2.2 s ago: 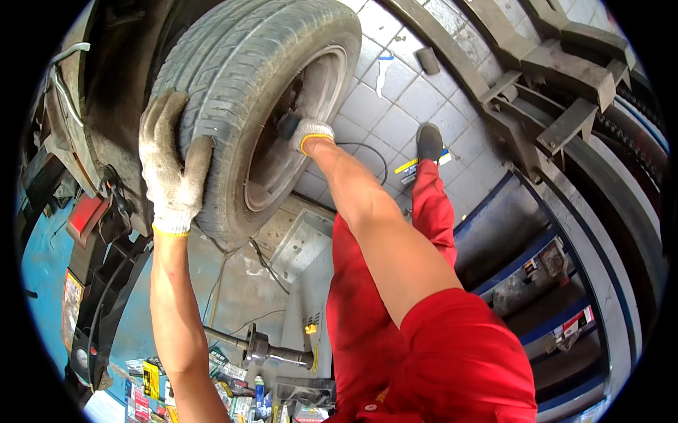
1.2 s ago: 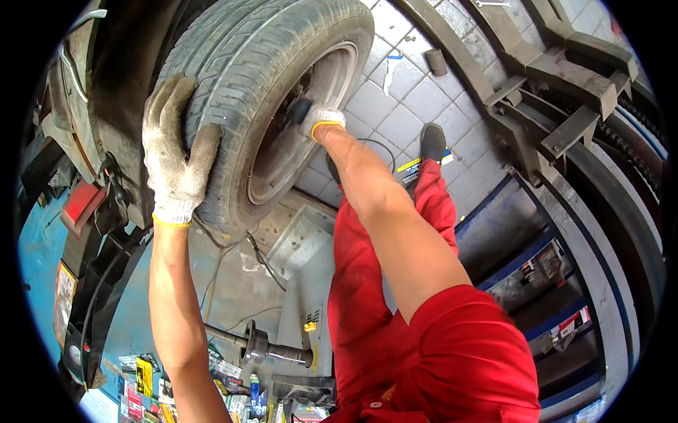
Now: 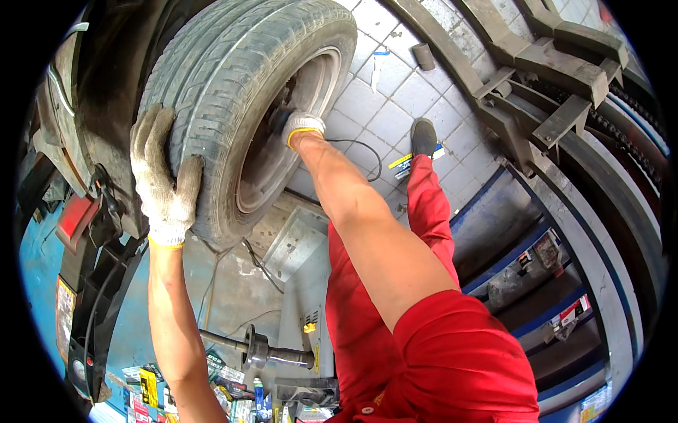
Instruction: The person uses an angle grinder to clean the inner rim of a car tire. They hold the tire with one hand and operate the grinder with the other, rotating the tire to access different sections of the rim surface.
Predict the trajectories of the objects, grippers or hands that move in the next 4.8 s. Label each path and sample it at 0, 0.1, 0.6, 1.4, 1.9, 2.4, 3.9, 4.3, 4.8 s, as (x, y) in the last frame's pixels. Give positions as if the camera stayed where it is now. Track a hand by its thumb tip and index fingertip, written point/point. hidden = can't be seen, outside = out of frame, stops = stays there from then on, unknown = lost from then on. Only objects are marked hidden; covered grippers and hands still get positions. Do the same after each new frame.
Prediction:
car tire on silver rim: (252, 118) (248, 123) (252, 117) (257, 114) (262, 115) (252, 126) (293, 68) (305, 46) (316, 33)
blue corded angle grinder: (282, 121) (280, 121) (280, 120) (275, 124) (279, 128) (283, 122) (343, 61) (351, 52) (357, 59)
left hand: (188, 161)/(168, 112) (187, 166)/(165, 117) (192, 157)/(172, 105) (193, 163)/(174, 114) (193, 165)/(175, 114) (189, 165)/(170, 118) outside outside outside
right hand: (287, 127)/(292, 121) (287, 129)/(292, 123) (288, 128)/(290, 121) (285, 130)/(289, 125) (281, 137)/(286, 130) (288, 129)/(293, 123) (355, 76)/(361, 63) (359, 68)/(368, 57) (366, 73)/(372, 62)

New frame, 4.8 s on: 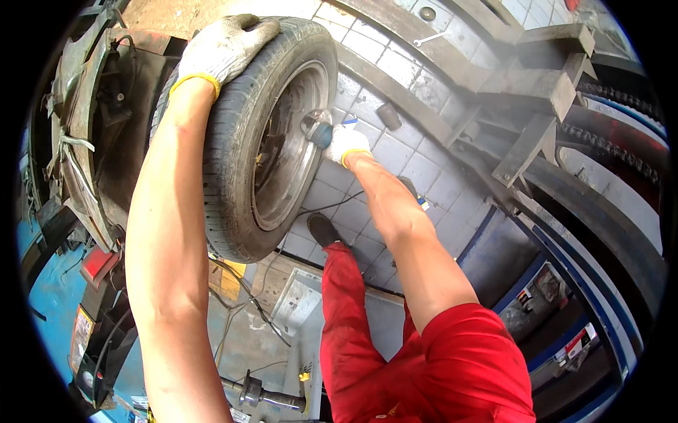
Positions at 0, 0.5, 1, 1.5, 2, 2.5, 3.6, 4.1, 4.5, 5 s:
car tire on silver rim: (254, 137) (252, 141) (246, 147) (245, 144) (244, 143) (240, 146) (242, 143) stops
blue corded angle grinder: (322, 134) (329, 132) (331, 138) (329, 117) (331, 118) (333, 124) (309, 118) (313, 113) (319, 112) (322, 112)
left hand: (274, 28)/(251, 22) (277, 21)/(256, 18) (269, 22)/(252, 21) (268, 26)/(249, 23) (262, 25)/(244, 22) (259, 25)/(241, 21) (258, 27)/(240, 25) (258, 28)/(240, 26) (260, 26)/(243, 25) (264, 25)/(247, 23)
right hand: (331, 146)/(338, 134) (334, 146)/(343, 130) (332, 156)/(346, 132) (330, 134)/(343, 115) (334, 137)/(347, 116) (333, 142)/(346, 122) (311, 133)/(323, 115) (316, 132)/(329, 112) (321, 132)/(336, 106) (325, 129)/(339, 109)

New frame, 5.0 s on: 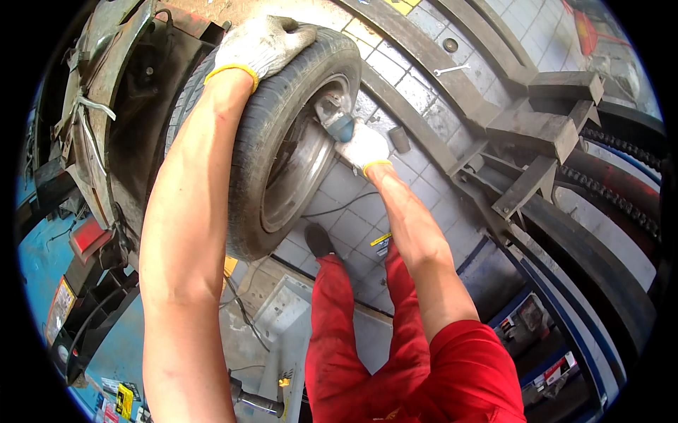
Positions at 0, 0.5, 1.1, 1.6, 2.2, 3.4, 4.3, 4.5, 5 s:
car tire on silver rim: (269, 141) (262, 139) (261, 141) (267, 171) (257, 169) (281, 162) (340, 147) (325, 164) (233, 218)
blue corded angle grinder: (340, 126) (307, 130) (325, 182) (414, 199) (454, 223) (356, 155) (349, 192) (371, 229) (413, 270)
left hand: (312, 32)/(291, 26) (302, 43)/(283, 36) (308, 72)/(290, 56) (297, 95)/(280, 75) (184, 202)/(184, 185) (223, 185)/(242, 168) (273, 190)/(288, 190) (262, 199)/(278, 199) (184, 229)/(177, 205)
right hand: (342, 143)/(357, 126) (311, 136)/(320, 122) (324, 195)/(336, 178) (400, 207)/(406, 203) (435, 225)/(435, 225) (327, 189)/(343, 151) (317, 221)/(331, 191) (332, 251)/(349, 219) (389, 286)/(403, 266)

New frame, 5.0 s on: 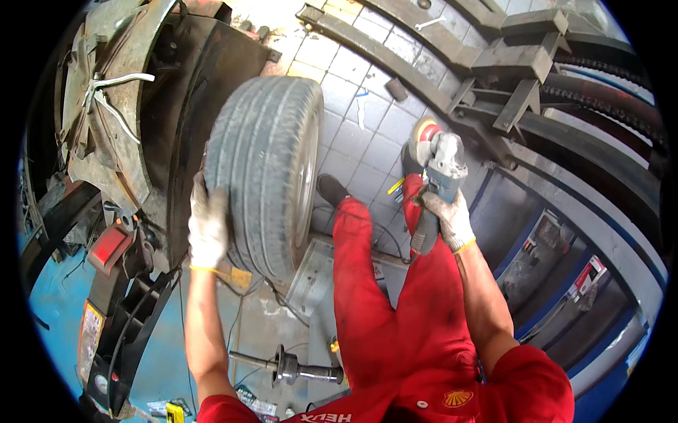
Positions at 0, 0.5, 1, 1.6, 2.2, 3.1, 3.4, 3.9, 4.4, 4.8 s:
car tire on silver rim: (265, 174) (263, 147) (279, 103) (270, 101) (258, 109) (258, 109) (258, 109) (259, 103) (247, 93) (245, 98)
blue corded angle grinder: (441, 180) (409, 192) (398, 196) (416, 179) (392, 164) (381, 165) (366, 156) (327, 107) (315, 119) (314, 102)
left hand: (223, 187)/(207, 174) (239, 98)/(220, 80) (284, 119)/(270, 83) (256, 113)/(243, 77) (381, 205)/(364, 194) (393, 196)/(393, 203) (354, 178)/(336, 173) (252, 64)/(224, 40) (257, 58)/(229, 35) (257, 57)/(227, 36)
right hand: (424, 197)/(430, 180) (399, 211)/(402, 192) (390, 216)/(395, 200) (403, 198)/(407, 181) (379, 179)/(380, 171) (371, 164)/(377, 178) (358, 173)/(361, 165) (329, 125)/(341, 109) (321, 130)/(329, 118) (322, 116)/(328, 106)

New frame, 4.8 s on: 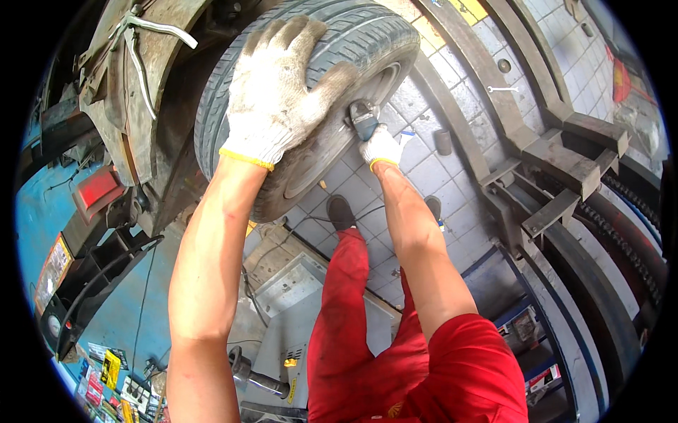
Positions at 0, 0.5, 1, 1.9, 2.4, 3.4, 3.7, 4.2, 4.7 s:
car tire on silver rim: (305, 104) (303, 104) (299, 111) (289, 117) (299, 113) (298, 114) (301, 112) (305, 114) (304, 117)
blue corded angle grinder: (366, 124) (361, 126) (360, 121) (347, 131) (351, 137) (340, 154) (349, 146) (338, 156) (331, 163)
left hand: (344, 71)/(319, 25) (346, 71)/(321, 24) (346, 73)/(313, 27) (335, 74)/(304, 30) (343, 72)/(313, 26) (340, 71)/(312, 30) (336, 73)/(308, 32) (332, 72)/(307, 30) (328, 74)/(305, 32)
right hand: (368, 142)/(378, 134) (369, 137)/(377, 131) (366, 134)/(375, 127) (352, 137)/(360, 127) (349, 148)/(357, 141) (342, 171)/(354, 160) (343, 167)/(358, 156) (336, 175)/(345, 167) (334, 187)/(339, 177)

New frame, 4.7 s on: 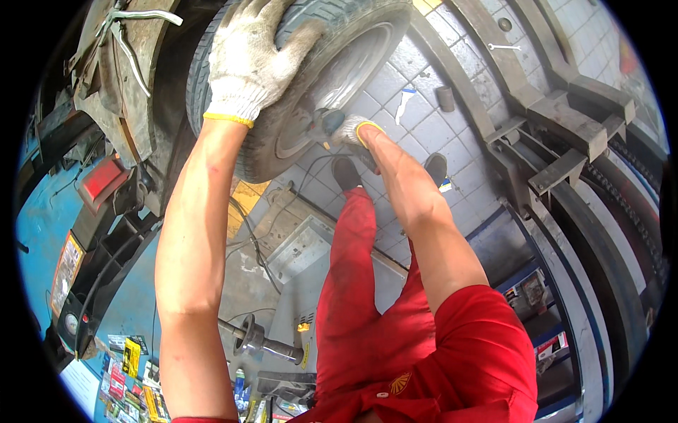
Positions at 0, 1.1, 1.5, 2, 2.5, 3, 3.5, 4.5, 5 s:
car tire on silver rim: (297, 76) (291, 79) (296, 73) (292, 70) (299, 69) (307, 68) (316, 66) (316, 62) (315, 60)
blue corded angle grinder: (332, 123) (328, 117) (349, 100) (341, 127) (339, 125) (343, 129) (337, 136) (329, 110) (323, 118)
left hand: (314, 31)/outside (308, 34)/outside (321, 27)/outside (303, 35)/outside (302, 29)/outside (295, 28)/outside (298, 29)/outside (298, 28)/outside (290, 24)/outside
right hand: (336, 146)/(341, 137) (332, 142)/(335, 130) (352, 113)/(359, 105) (348, 141)/(359, 127) (342, 140)/(357, 126) (342, 144)/(361, 130) (335, 156)/(348, 140) (326, 126)/(338, 113) (320, 134)/(329, 123)

